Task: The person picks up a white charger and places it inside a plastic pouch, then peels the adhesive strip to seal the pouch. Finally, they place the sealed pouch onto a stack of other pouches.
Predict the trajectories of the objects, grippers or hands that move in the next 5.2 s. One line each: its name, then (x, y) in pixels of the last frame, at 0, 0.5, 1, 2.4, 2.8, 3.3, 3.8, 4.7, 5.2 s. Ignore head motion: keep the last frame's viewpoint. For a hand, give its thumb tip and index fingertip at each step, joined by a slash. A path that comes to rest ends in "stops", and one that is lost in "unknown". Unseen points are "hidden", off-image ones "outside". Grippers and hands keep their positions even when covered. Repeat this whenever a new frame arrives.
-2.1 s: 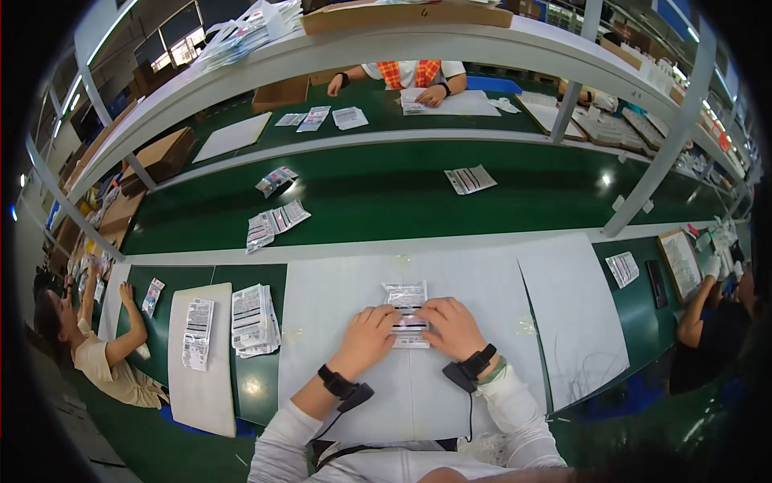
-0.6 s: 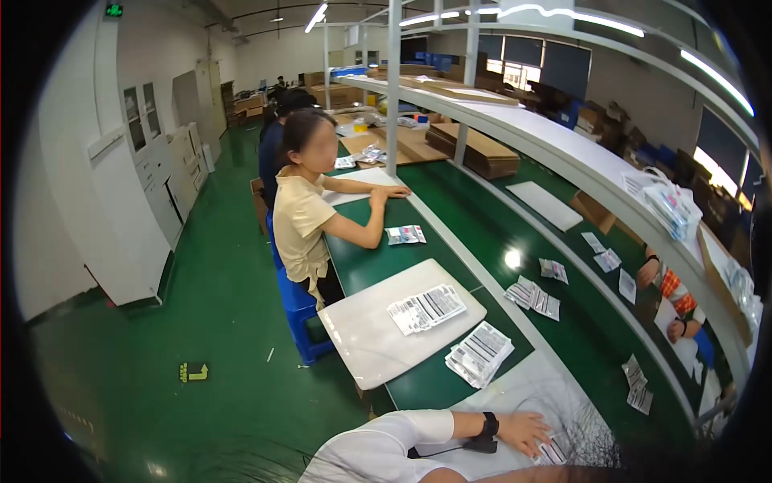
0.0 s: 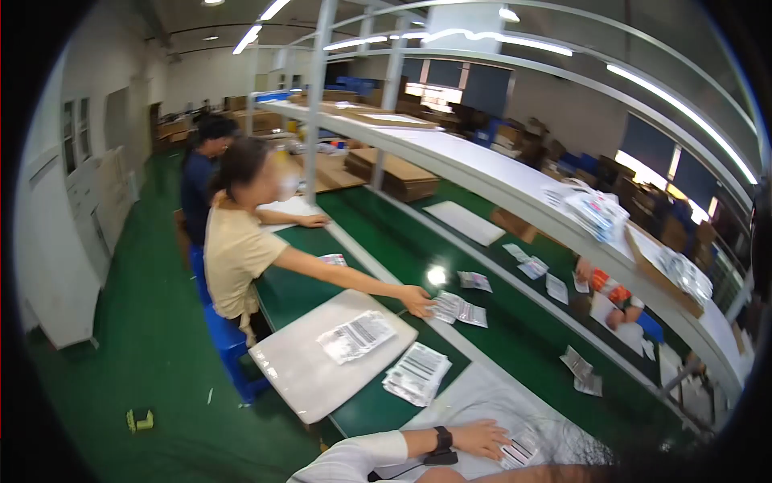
printed plastic pouch: (519, 449) (530, 440) (537, 439) (527, 439) (586, 402) stops
printed plastic pouch: (416, 371) (416, 371) (416, 371) (416, 371) (416, 371) (413, 372) (404, 367) (506, 444) (505, 445)
left hand: (491, 459)/(497, 457) (473, 460)/(488, 456) (474, 461)/(494, 451) (487, 442)/(490, 440) (490, 443)/(493, 440) (406, 367)/(415, 357) (402, 362)/(406, 354) (489, 463)/(497, 453) (481, 464)/(483, 460)
right hand: (469, 444)/(466, 433) (519, 471)/(515, 455) (519, 476)/(519, 456) (525, 451)/(538, 424) (543, 440)/(561, 427) (525, 445)/(529, 439) (520, 445)/(524, 437) (514, 447)/(524, 436) (495, 455)/(503, 434)

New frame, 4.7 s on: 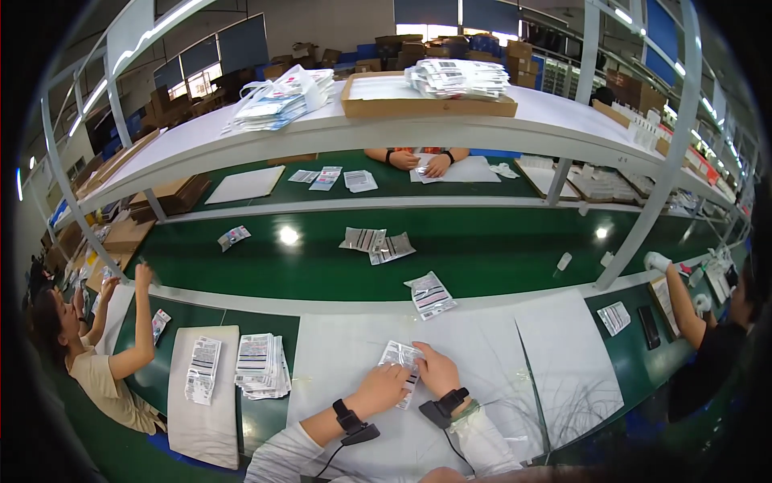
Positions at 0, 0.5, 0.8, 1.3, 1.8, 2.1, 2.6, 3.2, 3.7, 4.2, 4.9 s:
white charger: (563, 261) (563, 261) (563, 261) (563, 261) (563, 261) (563, 261) (563, 261) (509, 293) (460, 317) (396, 382) hidden
left hand: (406, 391)/(406, 377) (397, 398)/(398, 393) (380, 412)/(388, 411) (375, 374)/(385, 361) (381, 370)/(386, 363) (384, 369)/(386, 362) (385, 380)/(408, 369) (388, 388)/(413, 374) (393, 388)/(413, 369) (403, 385)/(414, 374) (410, 365)/(417, 355)
right hand: (416, 362)/(418, 344) (409, 378)/(397, 355) (396, 400)/(393, 356) (397, 405)/(391, 351) (401, 406)/(393, 351) (398, 407)/(392, 352) (418, 366)/(417, 332) (533, 265)/(529, 256) (468, 330)/(470, 312) (410, 409)/(412, 386) (422, 372)/(425, 357)

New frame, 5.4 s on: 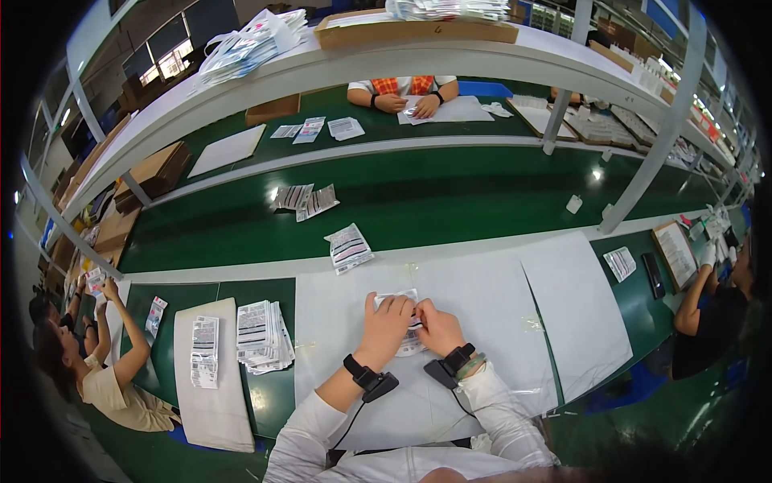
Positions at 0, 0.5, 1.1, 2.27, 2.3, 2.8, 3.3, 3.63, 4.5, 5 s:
printed plastic pouch: (404, 322) (411, 323) (409, 324) (391, 324) (391, 324) (386, 320) (387, 322) (388, 323) (381, 323) (386, 318)
left hand: (405, 316)/(408, 306) (406, 315)/(409, 307) (409, 313)/(409, 303) (376, 358)/(385, 334) (375, 359)/(386, 334) (377, 365)/(389, 340) (379, 352)/(385, 341) (380, 349)/(385, 340) (358, 344)/(385, 328) (380, 349)/(384, 328)
right hand: (419, 327)/(420, 312) (413, 329)/(417, 312) (411, 328)/(415, 312) (428, 343)/(421, 328) (428, 343)/(421, 328) (388, 352)/(394, 343) (381, 355)/(386, 347) (382, 355)/(387, 350) (450, 352)/(428, 328) (418, 345)/(419, 327)

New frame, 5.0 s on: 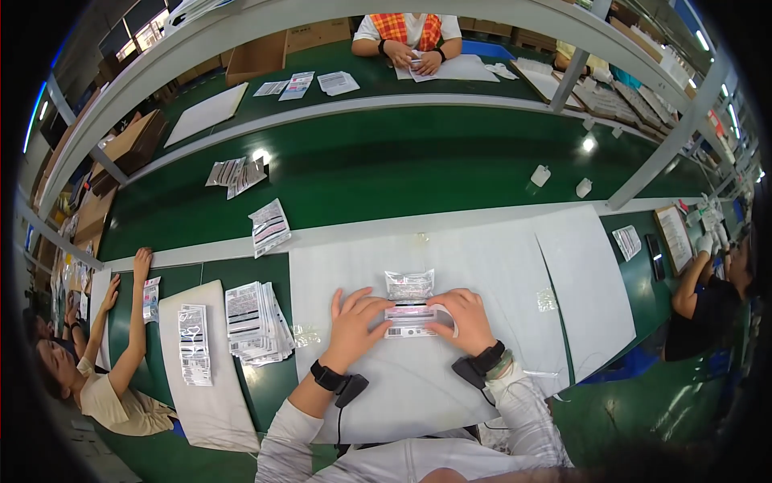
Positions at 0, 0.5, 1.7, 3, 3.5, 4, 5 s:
printed plastic pouch: (410, 303) (415, 302) (365, 192) stops
printed plastic pouch: (244, 316) (244, 316) (253, 313) (415, 299) (416, 301) (412, 300) (420, 294)
white charger: (540, 175) (540, 175) (540, 175) (540, 175) (540, 175) (540, 175) (425, 354)
left hand: (388, 327)/(392, 304) (388, 320)/(393, 313) (259, 320)/(253, 308) (420, 319)/(428, 313) (397, 341)/(411, 328) (409, 310)/(414, 302) (414, 309)/(423, 296)
right hand: (431, 323)/(432, 303) (482, 302)/(486, 289) (456, 300)/(465, 267) (422, 301)/(406, 284) (437, 335)/(405, 287) (485, 230)/(483, 220) (435, 338)/(429, 318)

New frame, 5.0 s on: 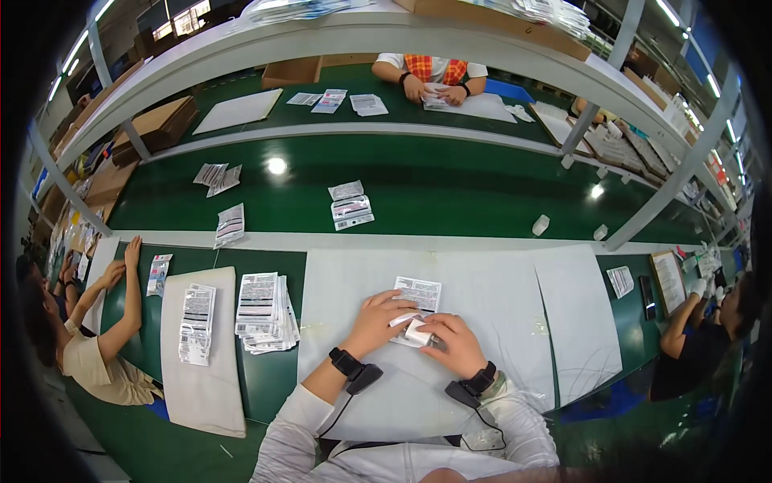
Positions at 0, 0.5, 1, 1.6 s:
left hand: (408, 322)/(417, 311) (417, 324)/(430, 313) (408, 300)/(411, 289) (385, 336)/(396, 312)
right hand: (423, 351)/(420, 331) (427, 319)/(435, 306) (421, 320)/(424, 305) (498, 314)/(503, 296)

